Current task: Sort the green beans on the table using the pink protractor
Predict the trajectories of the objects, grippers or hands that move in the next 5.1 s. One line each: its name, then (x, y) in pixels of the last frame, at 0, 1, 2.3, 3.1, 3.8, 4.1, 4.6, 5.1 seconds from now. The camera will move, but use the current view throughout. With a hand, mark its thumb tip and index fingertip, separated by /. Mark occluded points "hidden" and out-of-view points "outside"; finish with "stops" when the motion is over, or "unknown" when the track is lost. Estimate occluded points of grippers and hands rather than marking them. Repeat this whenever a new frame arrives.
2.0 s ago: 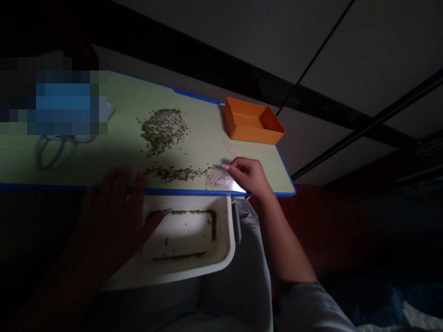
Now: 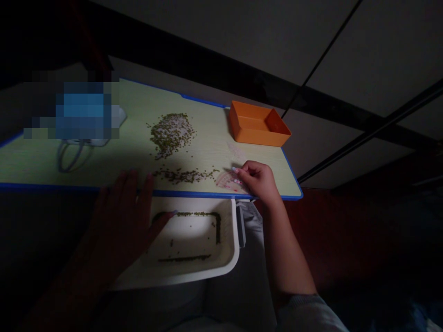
pink transparent protractor: (230, 181) (231, 179) (230, 177) (228, 175) (224, 175) (227, 174) (232, 171) (236, 169)
right hand: (233, 170)/(243, 180) (234, 166)/(245, 177) (234, 166)/(243, 177) (233, 164)/(241, 174) (229, 164)/(237, 174) (232, 162)/(239, 173) (240, 161)/(244, 172) (243, 158)/(247, 170)

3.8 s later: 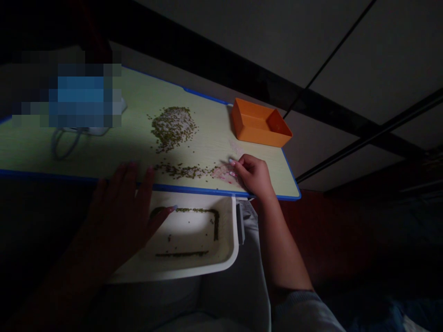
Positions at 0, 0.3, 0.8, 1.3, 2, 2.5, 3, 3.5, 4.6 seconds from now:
pink transparent protractor: (226, 172) (228, 171) (233, 169) (237, 167) (246, 165) (244, 167) (241, 168) (239, 167) (233, 168)
right hand: (231, 161)/(238, 172) (234, 160)/(240, 171) (241, 159)/(245, 170) (245, 157)/(248, 168) (256, 155)/(258, 168) (254, 157)/(257, 169) (251, 157)/(255, 169) (250, 155)/(253, 168) (241, 157)/(246, 169)

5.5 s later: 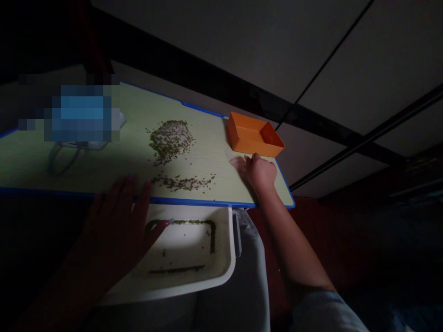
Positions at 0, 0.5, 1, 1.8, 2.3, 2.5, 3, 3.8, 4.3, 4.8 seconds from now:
pink transparent protractor: (239, 166) (226, 167) (221, 179) (237, 190) (227, 189) stops
right hand: (246, 158)/(250, 163) (232, 158)/(236, 163) (222, 168)/(228, 173) (236, 178)/(243, 185) (229, 176)/(236, 184) (229, 178)/(236, 185) stops

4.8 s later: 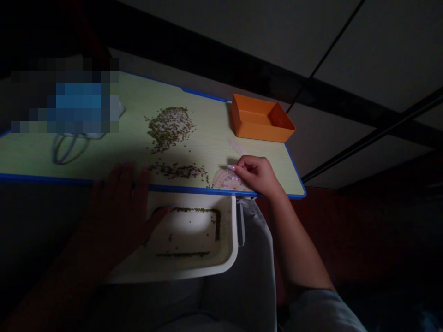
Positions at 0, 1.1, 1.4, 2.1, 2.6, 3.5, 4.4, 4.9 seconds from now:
pink transparent protractor: (228, 180) (226, 179) (224, 177) (224, 170) (221, 169) (222, 172) (219, 171) (217, 169)
right hand: (229, 168)/(238, 176) (227, 167)/(235, 174) (225, 165)/(234, 173) (230, 158)/(237, 168) (225, 157)/(233, 167) (225, 160)/(233, 170) (223, 159)/(230, 168) (222, 158)/(228, 166)

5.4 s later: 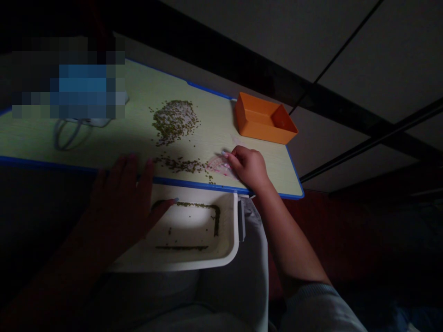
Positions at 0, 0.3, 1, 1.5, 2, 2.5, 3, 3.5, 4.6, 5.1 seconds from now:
pink transparent protractor: (219, 165) (218, 166) (217, 171) (216, 173) (212, 175) (212, 175) (211, 154) (217, 150) (226, 144) (232, 141)
left hand: (170, 198)/(152, 161) (172, 199)/(151, 162) (169, 198)/(152, 161) (169, 197)/(153, 160) (169, 198)/(152, 162) (169, 200)/(151, 163) (167, 201)/(150, 166) (161, 201)/(147, 165) (150, 197)/(145, 164) (148, 194)/(146, 164)
right hand: (223, 154)/(230, 162) (222, 154)/(229, 163) (219, 158)/(227, 167) (218, 161)/(226, 169) (216, 163)/(223, 171) (217, 164)/(224, 174) (210, 140)/(222, 149) (212, 138)/(225, 147) (223, 129)/(234, 140) (234, 124)/(242, 137)

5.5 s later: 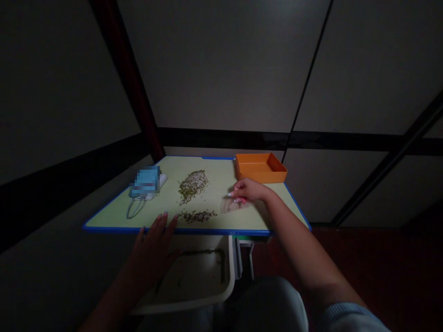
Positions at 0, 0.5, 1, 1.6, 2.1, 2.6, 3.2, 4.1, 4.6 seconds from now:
pink transparent protractor: (234, 205) (225, 218) (222, 215) (234, 213) (239, 198) (242, 195) (243, 193) (221, 217) (225, 212)
right hand: (227, 196)/(239, 198) (216, 206)/(226, 211) (216, 206)/(225, 205) (223, 213)/(235, 208) (231, 197)/(242, 195) (234, 190)/(246, 192) (234, 188)/(245, 189) (207, 221)/(220, 212) (213, 212)/(223, 205)

